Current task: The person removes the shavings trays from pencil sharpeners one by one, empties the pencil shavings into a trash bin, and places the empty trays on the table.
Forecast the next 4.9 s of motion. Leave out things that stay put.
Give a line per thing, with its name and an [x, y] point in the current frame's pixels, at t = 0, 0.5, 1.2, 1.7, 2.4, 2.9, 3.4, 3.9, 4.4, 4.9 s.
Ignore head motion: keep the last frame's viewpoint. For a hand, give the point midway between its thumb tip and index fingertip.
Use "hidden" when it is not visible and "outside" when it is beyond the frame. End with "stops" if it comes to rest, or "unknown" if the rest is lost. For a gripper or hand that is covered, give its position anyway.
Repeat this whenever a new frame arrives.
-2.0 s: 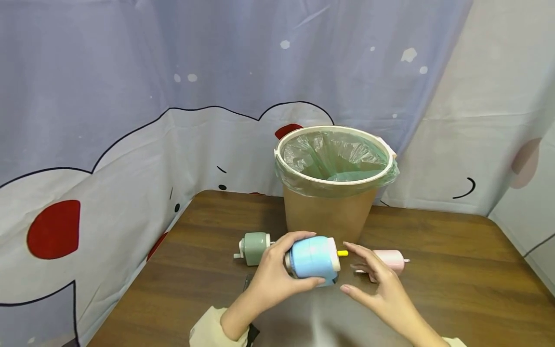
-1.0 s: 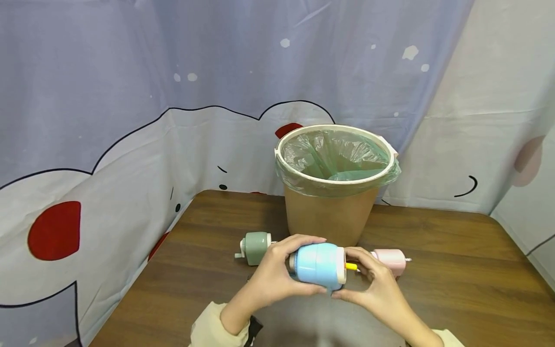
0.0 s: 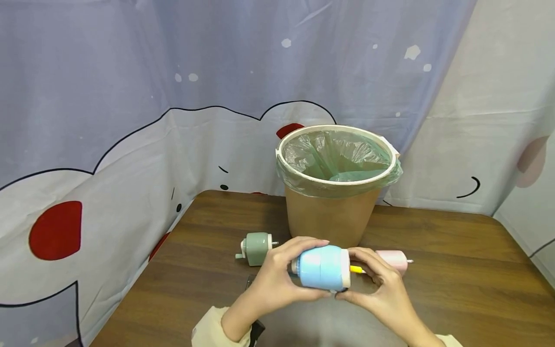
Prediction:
blue pencil sharpener: [323, 268] [319, 268] [312, 263] [308, 261] [306, 258] [309, 259] [319, 261] [324, 260] [326, 267] [327, 267]
clear blue shavings tray: hidden [343, 279] [342, 270] [344, 268] [362, 263] [364, 263] [362, 263] [360, 265] [362, 263] [364, 262]
left hand: [325, 266] [321, 267] [315, 260] [310, 258] [308, 255] [310, 256] [320, 257] [323, 257] [325, 263] [326, 264]
right hand: [337, 272] [338, 272] [340, 268] [342, 266] [365, 263] [367, 264] [364, 264] [362, 266] [365, 264] [366, 262]

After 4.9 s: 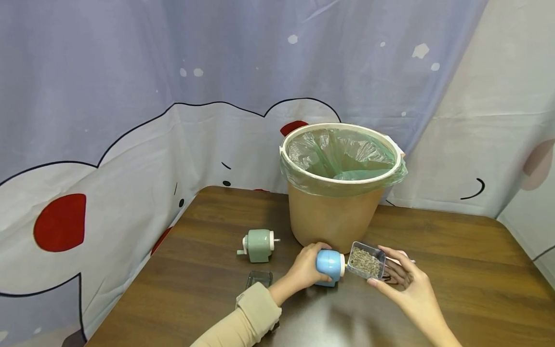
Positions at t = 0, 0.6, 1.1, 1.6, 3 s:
clear blue shavings tray: [366, 261] [374, 257] [373, 255] [373, 253] [358, 228]
left hand: [327, 263] [324, 259] [312, 233] [280, 179] [282, 143]
right hand: [369, 262] [378, 257] [378, 254] [376, 252] [363, 229]

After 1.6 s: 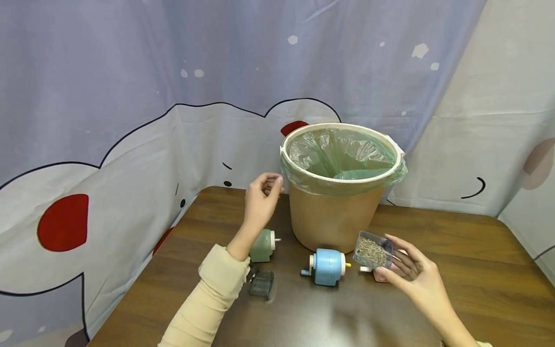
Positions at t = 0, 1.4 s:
clear blue shavings tray: [373, 252] [358, 227]
left hand: [281, 179] [283, 143]
right hand: [376, 251] [363, 227]

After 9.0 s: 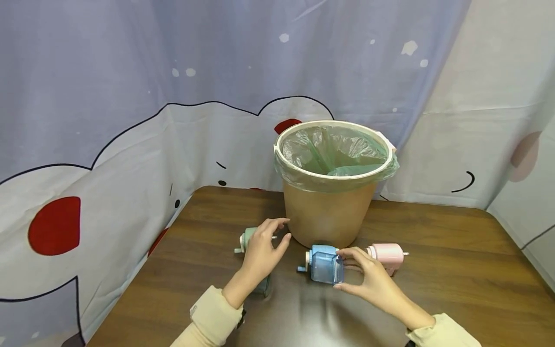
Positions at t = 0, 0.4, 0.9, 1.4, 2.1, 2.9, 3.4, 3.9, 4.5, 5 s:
clear blue shavings tray: [327, 269] [321, 292] [319, 295] stops
left hand: [287, 227] [286, 229] [290, 235] [289, 236] [295, 238] [319, 245] [360, 247] [393, 239] [386, 258] [385, 260]
right hand: [331, 268] [323, 288] [321, 291] [321, 290] [327, 292] [387, 262] [410, 253] [418, 257] [419, 259] [415, 261]

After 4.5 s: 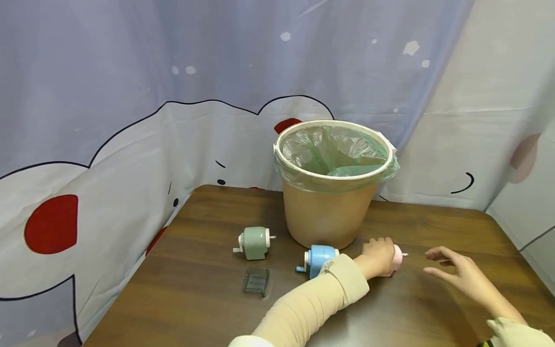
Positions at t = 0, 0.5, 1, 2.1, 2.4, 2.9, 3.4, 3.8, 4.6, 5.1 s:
pink pencil sharpener: [388, 258] [391, 260] [392, 260] [388, 240] [370, 237] [334, 229] [311, 238] [307, 250] [315, 253] [314, 256]
clear pink shavings tray: hidden hidden hidden [405, 252] [391, 243] [357, 231] [333, 238] [329, 256] hidden hidden
left hand: [385, 259] [384, 260] [385, 261] [385, 238] [371, 236] [337, 228] [316, 236] [309, 250] [321, 252] [320, 255]
right hand: [418, 260] [414, 262] [418, 262] [412, 242] [402, 244] [377, 247] [345, 247] [328, 252] [322, 256] [324, 261]

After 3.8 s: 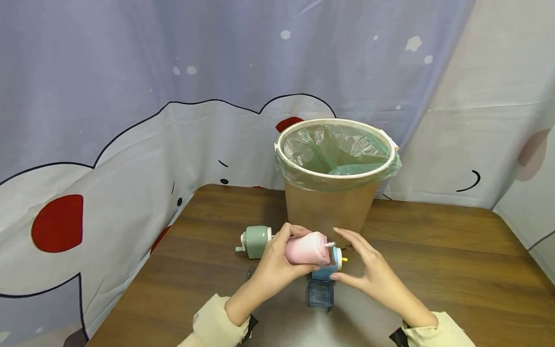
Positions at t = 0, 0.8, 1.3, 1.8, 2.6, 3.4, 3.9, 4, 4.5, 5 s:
pink pencil sharpener: [308, 250] [316, 252] [315, 255] [318, 256] [320, 255] [323, 257] [320, 258] [320, 258] [317, 261] [299, 258]
clear pink shavings tray: [330, 255] hidden hidden hidden [338, 272] [341, 273] [340, 273] [341, 273] [340, 274] [336, 267]
left hand: [310, 249] [322, 251] [321, 254] [325, 257] [326, 256] [328, 258] [326, 259] [325, 259] [322, 261] [305, 257]
right hand: [329, 251] [324, 256] [325, 261] [325, 264] [328, 262] [332, 263] [332, 263] [332, 264] [332, 265] [340, 264]

